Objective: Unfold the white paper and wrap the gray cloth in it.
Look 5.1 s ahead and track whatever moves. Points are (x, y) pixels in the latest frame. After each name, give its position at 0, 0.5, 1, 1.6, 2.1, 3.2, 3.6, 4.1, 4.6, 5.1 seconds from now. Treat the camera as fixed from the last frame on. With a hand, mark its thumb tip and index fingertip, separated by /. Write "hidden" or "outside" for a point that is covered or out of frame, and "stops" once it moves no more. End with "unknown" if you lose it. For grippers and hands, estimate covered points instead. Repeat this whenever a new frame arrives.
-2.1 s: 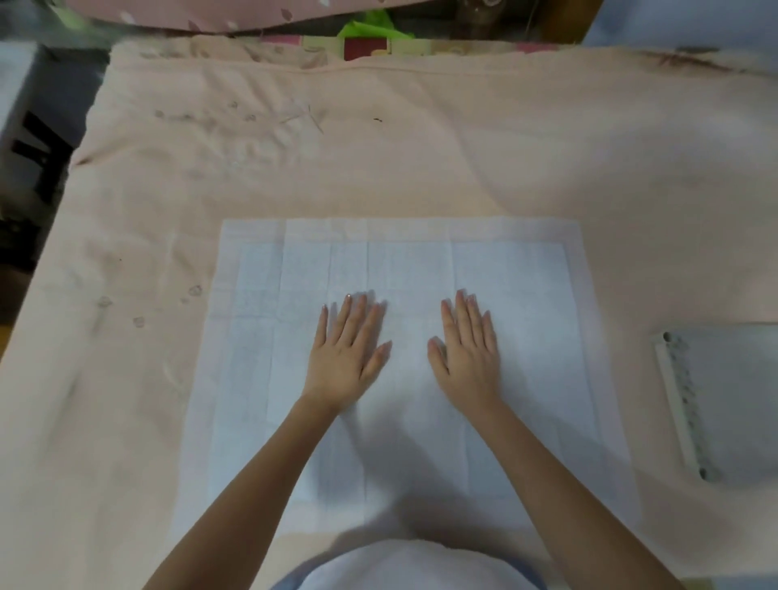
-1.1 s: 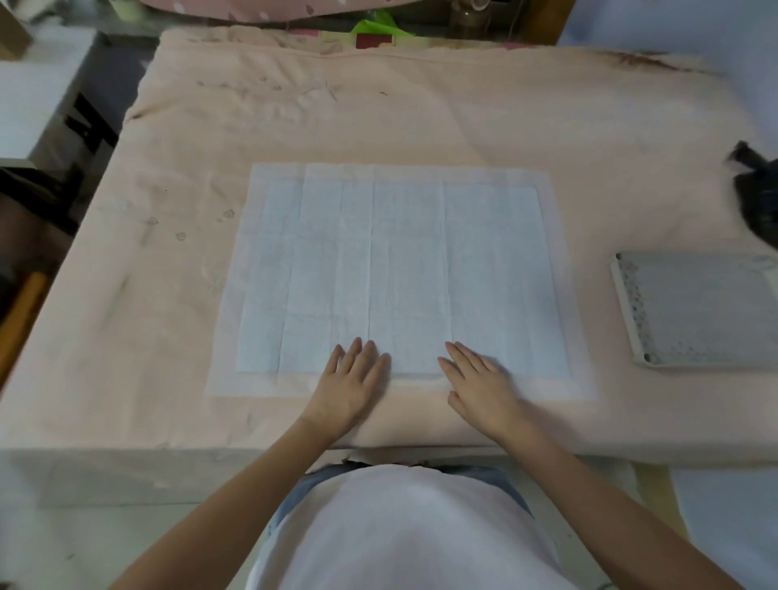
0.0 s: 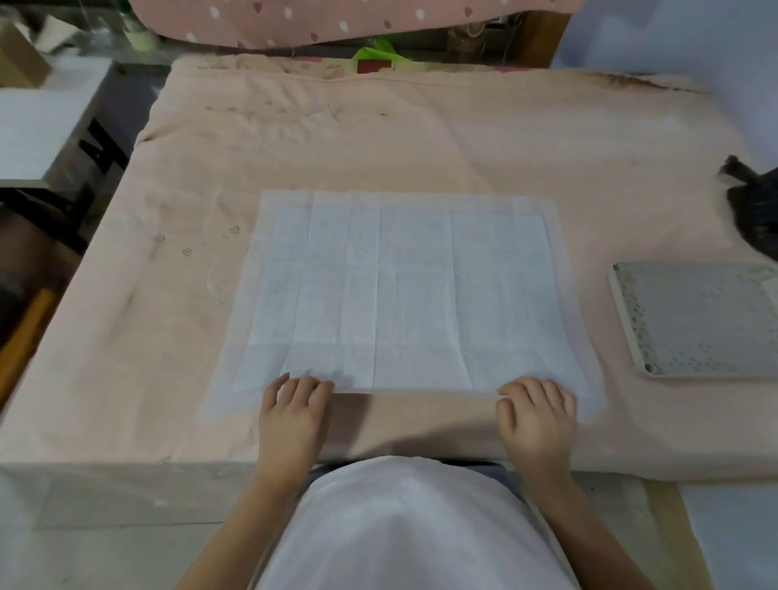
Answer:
white and gray foldable pad: (406, 294) (411, 277) (407, 267) (406, 267) (406, 268) (419, 268) (417, 263) (410, 265) (414, 278) (409, 273)
left hand: (312, 398)/(322, 389) (322, 287)/(327, 285) (389, 313)/(386, 287) (387, 313)/(378, 289) (389, 312)/(378, 287) (375, 306)/(369, 284) (305, 298)/(296, 277) (318, 256)/(310, 231) (370, 198)/(361, 177) (353, 192)/(347, 192)
right hand: (518, 393)/(507, 398) (503, 295)/(498, 295) (423, 312)/(428, 288) (410, 309)/(415, 286) (513, 312)/(523, 291) (408, 309)/(413, 286) (409, 310)/(413, 288) (436, 267)/(431, 244) (468, 199)/(468, 186) (486, 199)/(487, 195)

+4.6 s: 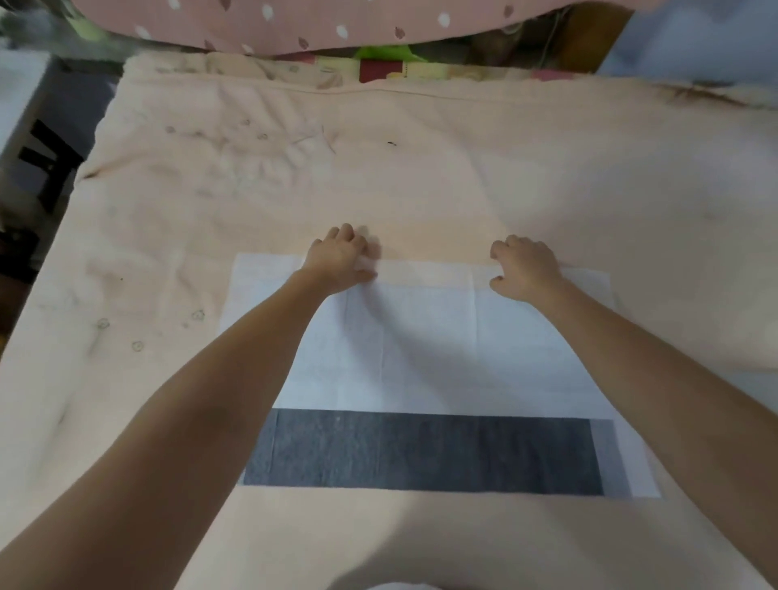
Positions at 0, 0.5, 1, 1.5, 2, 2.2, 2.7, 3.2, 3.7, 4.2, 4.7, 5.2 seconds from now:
white and gray foldable pad: (425, 371) (421, 381) (430, 416) (422, 416) (416, 413) (412, 411) (410, 411) (414, 412) (437, 416) (435, 417) (432, 419) (431, 423)
left hand: (373, 272)/(361, 239) (350, 279)/(342, 274) (329, 389)/(333, 379) (344, 425)/(343, 390) (384, 383)/(377, 349) (382, 382)/(376, 346) (383, 381)/(377, 344) (384, 381)/(378, 343) (389, 378)/(380, 343) (287, 364)/(278, 329) (215, 346)/(195, 324) (228, 355)/(214, 367)
right hand: (498, 276)/(499, 255) (526, 289)/(527, 284) (544, 397)/(547, 394) (514, 436)/(511, 414) (391, 380)/(404, 342) (417, 382)/(427, 346) (549, 380)/(562, 348) (580, 377)/(606, 344) (402, 378)/(416, 340) (403, 380)/(413, 346) (307, 437)/(322, 398) (213, 478)/(222, 459)

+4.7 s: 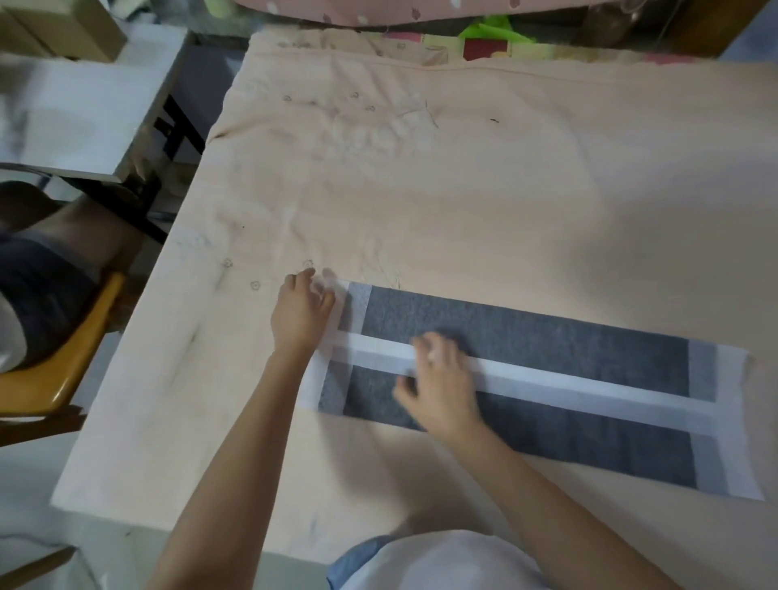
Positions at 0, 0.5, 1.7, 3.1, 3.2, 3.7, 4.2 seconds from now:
white and gray foldable pad: (520, 384) (521, 386) (584, 392) (585, 390) (585, 390) (585, 392) (579, 390)
left hand: (325, 291)/(307, 271) (334, 301)/(322, 309) (533, 318)/(533, 336) (470, 362)/(468, 326) (470, 360)/(467, 326) (473, 360)/(466, 325) (505, 339)/(497, 304)
right hand: (403, 382)/(417, 349) (318, 405)/(325, 390) (535, 441)/(533, 450) (467, 333)/(478, 301) (474, 333)/(482, 303) (523, 343)/(536, 312) (523, 344)/(535, 313)

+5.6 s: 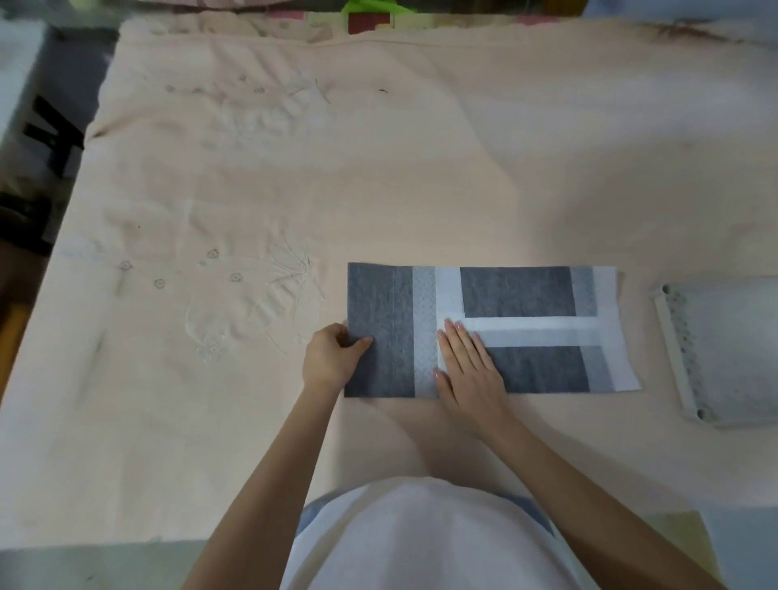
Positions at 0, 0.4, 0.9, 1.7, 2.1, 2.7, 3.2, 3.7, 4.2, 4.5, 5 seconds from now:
white and gray foldable pad: (486, 331) (424, 331) (388, 330) (385, 334) (387, 332) (357, 332) (344, 330) stops
left hand: (369, 336)/(354, 346) (305, 343)/(290, 356) (268, 343)/(237, 327) (514, 309)/(486, 282) (555, 295)/(507, 273) (426, 282)/(405, 289) (368, 297)/(345, 308) (397, 309)/(382, 274) (395, 313)/(376, 281) stops
right hand: (438, 365)/(445, 333) (378, 374)/(386, 342) (393, 358)/(393, 329) (520, 362)/(537, 376) (515, 356)/(540, 368) (434, 357)/(451, 365) (356, 369)/(375, 368) (405, 309)/(418, 274) (407, 308)/(419, 277) (383, 294)/(392, 263) (417, 296)/(428, 265)

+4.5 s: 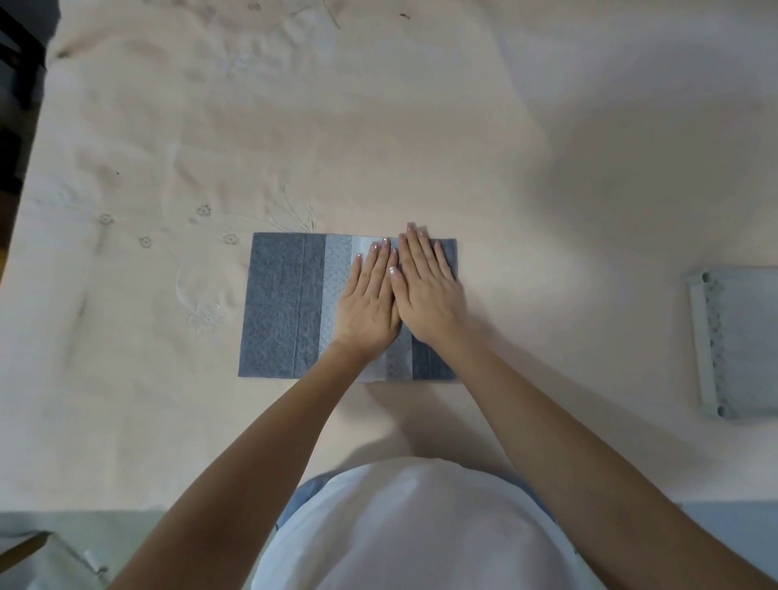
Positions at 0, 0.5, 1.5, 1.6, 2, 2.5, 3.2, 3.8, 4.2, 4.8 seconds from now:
white and gray foldable pad: (351, 307) (352, 304) (354, 303) (353, 303) (354, 306) (354, 308) (365, 272) (395, 319) (397, 323) (446, 329)
left hand: (399, 291)/(389, 256) (403, 291)/(387, 252) (398, 324)/(384, 287) (401, 325)/(385, 286) (277, 290)/(277, 266) (266, 300)/(254, 303) (231, 265)/(268, 289) (296, 319)/(287, 290) (307, 325)/(311, 325) (337, 321)/(344, 323)
right hand: (397, 270)/(407, 232) (433, 272)/(447, 237) (433, 337)/(445, 303) (432, 338)/(445, 304) (467, 304)/(463, 302) (448, 304)/(452, 312) (502, 251)/(470, 277) (481, 318)/(489, 309) (467, 324)/(464, 316) (538, 350)/(534, 340)

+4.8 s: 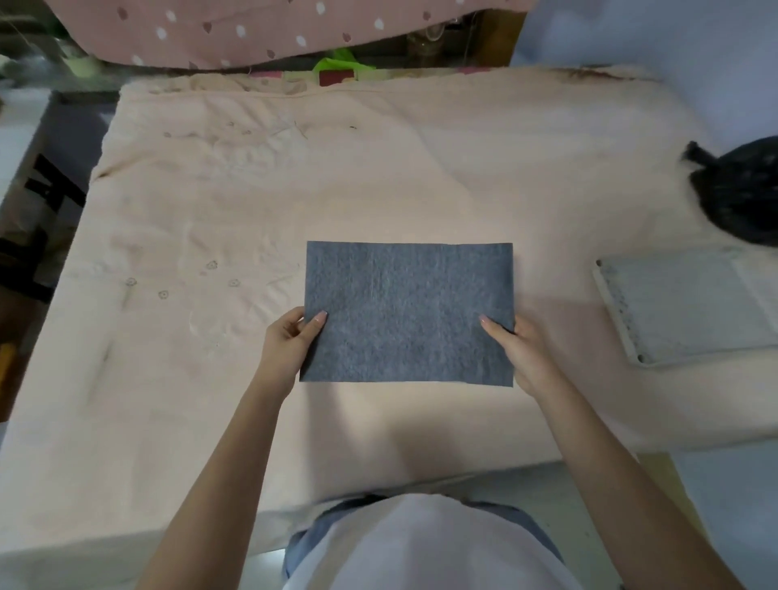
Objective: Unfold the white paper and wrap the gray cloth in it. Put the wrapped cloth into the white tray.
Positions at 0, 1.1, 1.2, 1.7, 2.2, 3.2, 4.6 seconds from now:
white and gray foldable pad: (408, 313) (748, 402) outside outside outside outside (719, 302)
left hand: (324, 314)/(329, 317) (661, 338)/(657, 338) (693, 345)/(691, 342) (765, 328)/(766, 326) outside (754, 262)/(755, 262) (643, 308)/(627, 308)
right hand: (478, 316)/(475, 311) outside outside outside outside outside (777, 279)/(770, 275)

